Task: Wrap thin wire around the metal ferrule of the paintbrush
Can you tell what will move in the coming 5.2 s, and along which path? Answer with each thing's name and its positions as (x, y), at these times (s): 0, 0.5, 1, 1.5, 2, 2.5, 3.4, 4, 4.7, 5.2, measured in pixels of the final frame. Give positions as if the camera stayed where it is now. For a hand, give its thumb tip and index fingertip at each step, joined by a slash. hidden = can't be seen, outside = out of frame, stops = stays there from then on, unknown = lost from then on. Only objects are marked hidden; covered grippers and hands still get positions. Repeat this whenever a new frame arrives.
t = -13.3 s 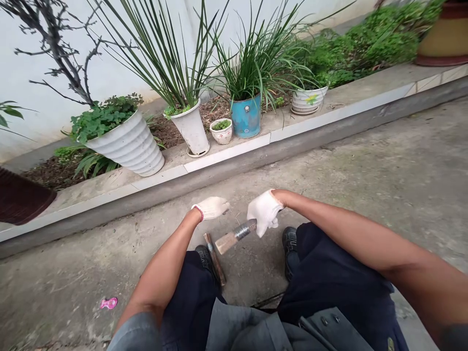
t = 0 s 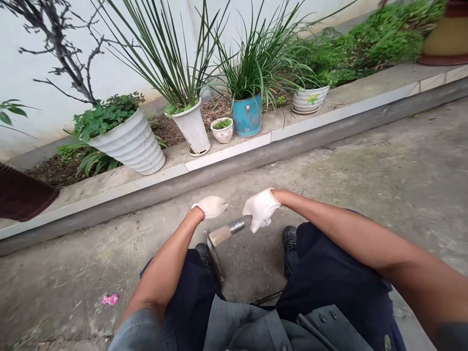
paintbrush with metal ferrule: (238, 225) (231, 189) (247, 217) (231, 193) (241, 199) (235, 219) (235, 221) (231, 185) (247, 215) (234, 205)
thin wire: (232, 215) (232, 199) (239, 213) (226, 198) (237, 205) (229, 212) (231, 214) (233, 195) (243, 215) (240, 219)
left hand: (227, 207)/(223, 212) (234, 214)/(228, 217) (233, 208)/(226, 214) (225, 211)/(222, 213) (237, 216)/(228, 224) (225, 209)/(220, 213) (228, 212)/(223, 215) (235, 205)/(232, 213) (240, 214)/(232, 221) unknown
right hand: (256, 234)/(258, 229) (243, 197)/(247, 194) (263, 219)/(260, 215) (239, 207)/(243, 204) (257, 206)/(256, 203) (252, 230)/(253, 224) (252, 231)/(253, 228) (237, 196)/(244, 195) (263, 219)/(260, 216) (249, 218)/(252, 214)

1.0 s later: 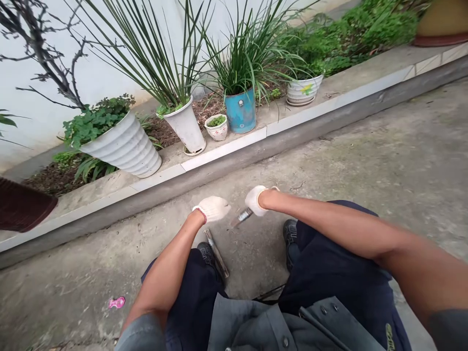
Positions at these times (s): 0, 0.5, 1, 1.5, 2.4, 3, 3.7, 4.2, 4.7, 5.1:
paintbrush with metal ferrule: (245, 214) (226, 192) (238, 197) (233, 218) (233, 220) (227, 184) (245, 213) (230, 204) (241, 241) (236, 189)
thin wire: (237, 211) (224, 197) (235, 204) (227, 211) (229, 212) (230, 193) (240, 213) (238, 217) (236, 221) (235, 201)
left hand: (230, 207)/(224, 213) (223, 210)/(220, 212) (235, 214)/(227, 223) (223, 208)/(218, 213) (225, 211)/(221, 215) (232, 204)/(230, 212) (238, 212)/(230, 220) unknown
right hand: (261, 215)/(259, 212) (235, 206)/(240, 202) (254, 203)/(254, 200) (250, 228)/(251, 222) (250, 229)/(251, 225) (234, 194)/(241, 193) (261, 215)/(259, 213) (246, 216)/(249, 212) (261, 245)/(261, 237) (250, 199)/(250, 195)

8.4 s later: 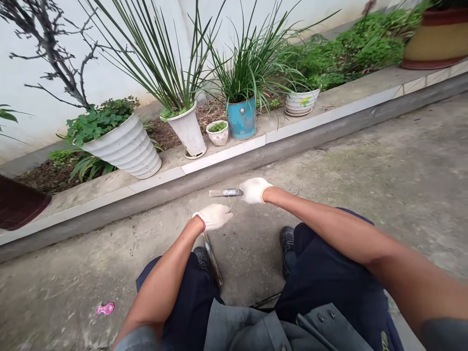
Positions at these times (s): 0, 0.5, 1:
paintbrush with metal ferrule: (231, 192) (236, 213) (236, 197)
right hand: (246, 202)/(247, 198) (251, 227)/(248, 224) (250, 205)/(252, 202)

